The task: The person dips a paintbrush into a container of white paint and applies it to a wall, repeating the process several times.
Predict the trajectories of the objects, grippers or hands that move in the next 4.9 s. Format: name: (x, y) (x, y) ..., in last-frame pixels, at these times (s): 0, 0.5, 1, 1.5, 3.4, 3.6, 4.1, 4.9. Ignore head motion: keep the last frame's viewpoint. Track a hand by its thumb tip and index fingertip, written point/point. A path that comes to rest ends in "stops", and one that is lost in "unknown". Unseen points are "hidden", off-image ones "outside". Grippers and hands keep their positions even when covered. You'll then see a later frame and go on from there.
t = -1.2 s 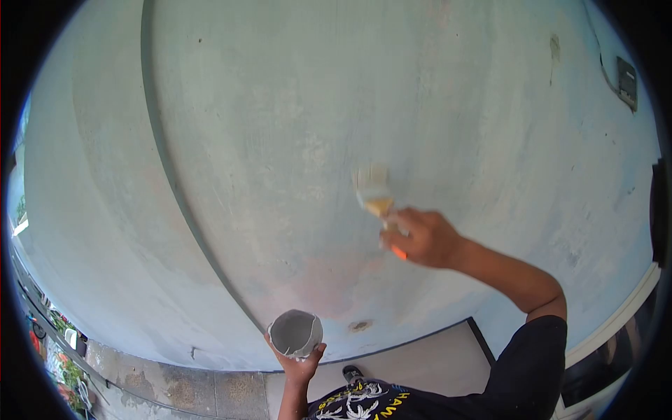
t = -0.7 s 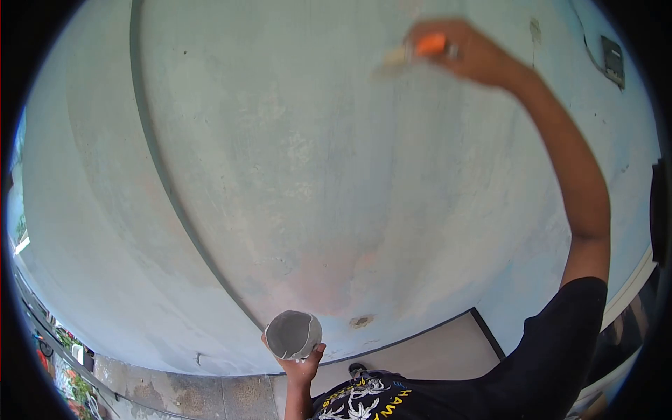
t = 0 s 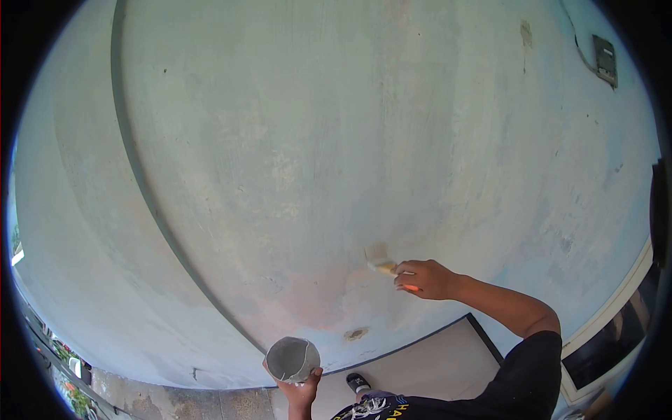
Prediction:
paintbrush with orange-tipped handle: (391, 270) (406, 15) (409, 146) (393, 252) (375, 49) (374, 219) (360, 242) (374, 244)
grey plastic paint container: (292, 361) (302, 361) (290, 365) (303, 369) (366, 377) (377, 387) (371, 409) (351, 402)
left hand: (320, 369)/(279, 353) (327, 368)/(296, 353) (316, 372)/(282, 356) (329, 379)/(299, 361) (399, 372)/(362, 370) (408, 378)/(366, 381) (401, 398)/(363, 403) (385, 392)/(347, 395)
right hand: (402, 282)/(403, 278) (429, 22)/(417, 11) (422, 174)/(416, 152) (403, 261)/(397, 256) (352, 80)/(370, 82) (358, 266)/(379, 259) (347, 256)/(360, 250) (368, 285)/(384, 277)

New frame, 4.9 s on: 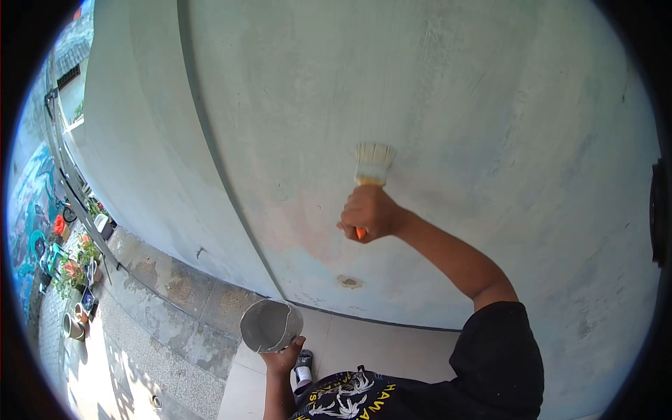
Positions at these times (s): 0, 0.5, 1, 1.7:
paintbrush with orange-tipped handle: (370, 186) (376, 183) (428, 101) hidden
grey plastic paint container: (271, 327) (268, 371) (275, 369) (278, 375)
left hand: (303, 337)/(276, 319) (299, 381)/(262, 362) (309, 377)/(272, 359) (311, 380)/(279, 367)
right hand: (344, 223)/(363, 225) (357, 188)/(369, 192) (381, 140)/(401, 140) (406, 371)/(411, 370)

